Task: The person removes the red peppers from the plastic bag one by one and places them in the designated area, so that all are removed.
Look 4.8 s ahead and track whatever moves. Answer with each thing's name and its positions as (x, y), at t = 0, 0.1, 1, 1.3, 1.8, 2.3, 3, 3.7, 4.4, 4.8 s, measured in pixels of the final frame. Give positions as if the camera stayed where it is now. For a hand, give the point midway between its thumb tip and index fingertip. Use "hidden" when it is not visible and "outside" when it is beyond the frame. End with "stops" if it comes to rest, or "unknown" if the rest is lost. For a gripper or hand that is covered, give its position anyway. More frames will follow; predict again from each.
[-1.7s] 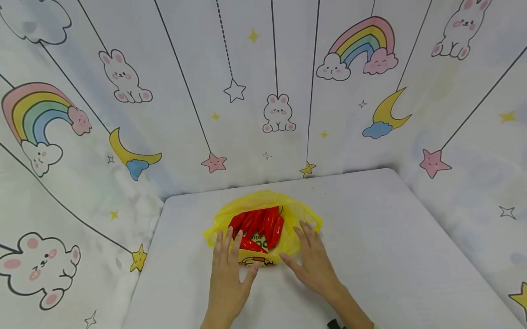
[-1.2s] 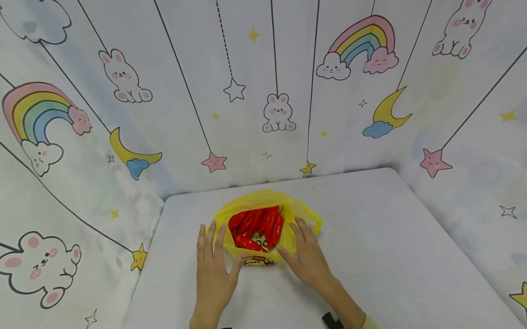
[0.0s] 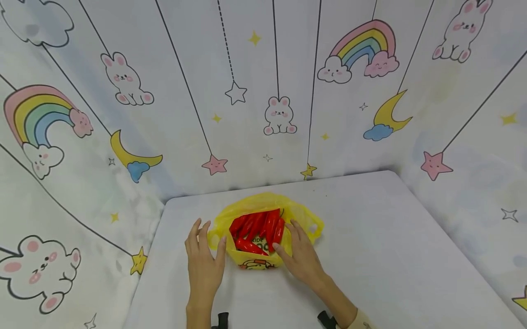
right hand: (282, 235) (282, 233) (278, 226) (277, 223) (277, 220) (274, 220) (271, 228) (273, 230) (279, 234) (283, 234)

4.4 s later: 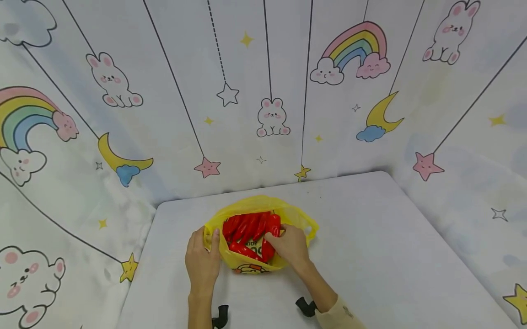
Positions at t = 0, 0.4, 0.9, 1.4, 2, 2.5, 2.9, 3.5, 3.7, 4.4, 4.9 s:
red pepper: (273, 231) (279, 234) (286, 231) (294, 228) (301, 224) (310, 220) (316, 216) (323, 216) (327, 216) (330, 216) (334, 216)
right hand: (273, 237) (277, 237) (286, 231) (295, 227) (303, 223) (312, 219) (319, 216) (327, 216) (330, 215) (333, 215) (336, 215)

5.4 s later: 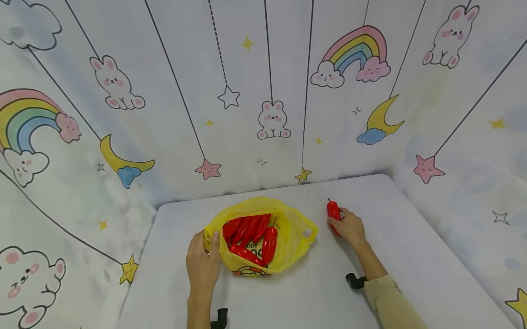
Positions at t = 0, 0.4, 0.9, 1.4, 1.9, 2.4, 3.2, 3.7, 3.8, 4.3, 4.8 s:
right hand: (337, 215) (340, 214) (340, 205) (325, 206) (306, 218) (291, 230) (275, 241) (273, 243) (274, 244) stops

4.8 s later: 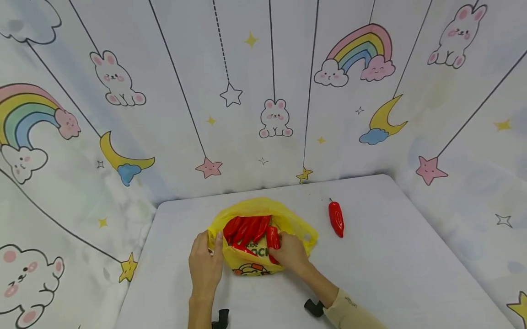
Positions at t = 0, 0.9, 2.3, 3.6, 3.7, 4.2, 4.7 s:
red pepper: (273, 243) (275, 244) (283, 243) (307, 225) (310, 224) (323, 218) (326, 220)
right hand: (274, 248) (277, 243) (285, 243) (311, 225) (314, 223) (329, 217) (333, 220)

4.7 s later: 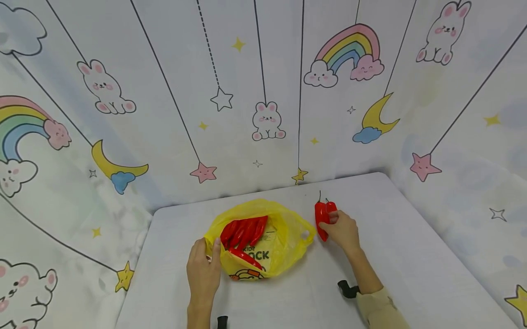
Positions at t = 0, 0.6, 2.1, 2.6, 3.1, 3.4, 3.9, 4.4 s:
red pepper: (322, 220) (326, 222) (333, 222) stops
right hand: (329, 221) (332, 223) (340, 222) (339, 216) (323, 213) (313, 213) (301, 215) (285, 223)

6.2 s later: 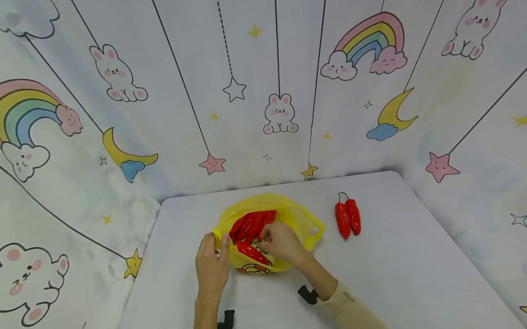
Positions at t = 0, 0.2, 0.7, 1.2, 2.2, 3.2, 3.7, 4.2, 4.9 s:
red pepper: (253, 253) (253, 253) (250, 252) (249, 252) (251, 253) (254, 245) (256, 242) (261, 240) (266, 240)
right hand: (262, 246) (260, 249) (255, 255) (256, 258) (258, 259) (264, 253) (267, 252) (271, 251) (276, 249)

